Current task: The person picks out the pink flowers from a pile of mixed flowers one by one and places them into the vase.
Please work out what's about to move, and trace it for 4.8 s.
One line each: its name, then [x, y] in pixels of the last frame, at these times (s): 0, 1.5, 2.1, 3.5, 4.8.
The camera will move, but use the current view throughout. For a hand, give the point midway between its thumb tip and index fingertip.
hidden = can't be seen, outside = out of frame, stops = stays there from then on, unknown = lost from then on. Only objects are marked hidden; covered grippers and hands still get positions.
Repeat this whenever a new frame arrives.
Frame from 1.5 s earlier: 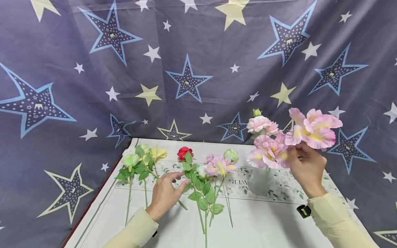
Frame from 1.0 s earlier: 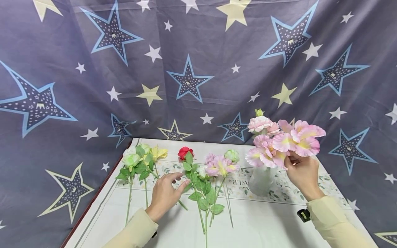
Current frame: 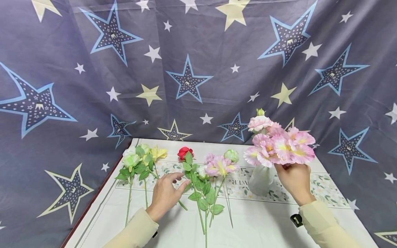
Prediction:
left hand: [183, 177] [188, 179] [201, 182] [219, 189] [222, 188]
right hand: [271, 159] [260, 180] [253, 190] [249, 199] [251, 199]

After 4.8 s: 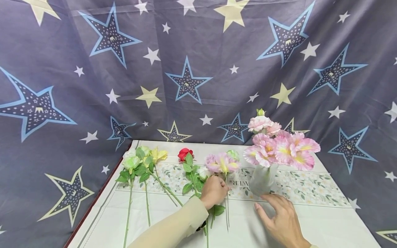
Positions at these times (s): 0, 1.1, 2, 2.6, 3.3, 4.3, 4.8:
pink iris flower with yellow center: [225, 163] [224, 152] [232, 157] [236, 160] [245, 162] [293, 153] [303, 150]
left hand: [223, 189] [221, 176] [231, 182] [231, 183] [231, 181] [211, 180] [205, 181]
right hand: [252, 200] [249, 195] [231, 188] [231, 188] [237, 190] [273, 174] [280, 165]

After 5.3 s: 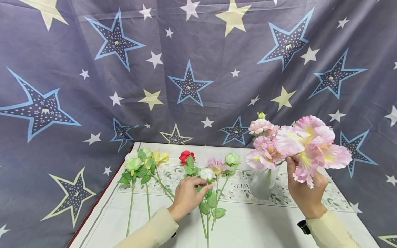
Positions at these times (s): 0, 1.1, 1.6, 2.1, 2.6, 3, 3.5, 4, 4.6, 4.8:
pink iris flower with yellow center: [311, 147] [296, 149] [292, 151] [290, 154] stops
right hand: [284, 157] [276, 162] [273, 161] [270, 158] [270, 163] [272, 168] [264, 180] [253, 192] [245, 201] [246, 201]

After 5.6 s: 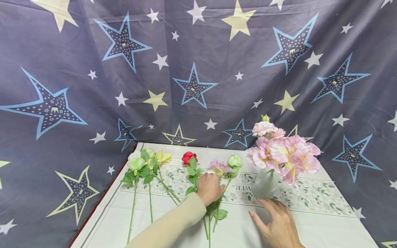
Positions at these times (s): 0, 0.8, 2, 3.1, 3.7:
pink iris flower with yellow center: [220, 167] [221, 167] [220, 163] [224, 145] [232, 149]
left hand: [216, 185] [215, 186] [213, 180] [224, 170] [229, 174]
right hand: [248, 205] [249, 205] [248, 206] [245, 200] [241, 189]

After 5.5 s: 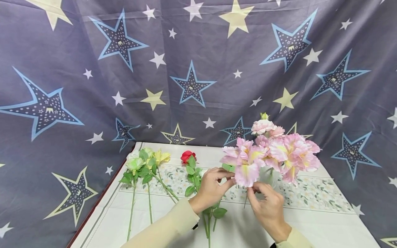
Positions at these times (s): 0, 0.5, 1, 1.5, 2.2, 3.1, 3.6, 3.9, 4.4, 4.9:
pink iris flower with yellow center: [246, 160] [264, 163] [285, 165] [303, 165] [333, 166] hidden hidden [317, 159] [303, 157] [295, 157]
left hand: [231, 177] [219, 174] [208, 174] [197, 176] [193, 177] stops
right hand: [245, 186] [256, 184] [268, 184] unknown

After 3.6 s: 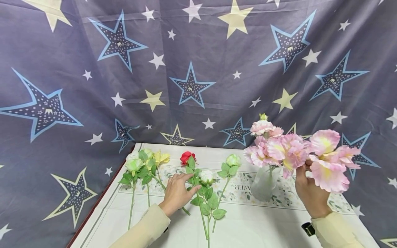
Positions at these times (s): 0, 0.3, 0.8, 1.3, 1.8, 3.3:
pink iris flower with yellow center: hidden [316, 159] [302, 158] [294, 157] [295, 157] [298, 162]

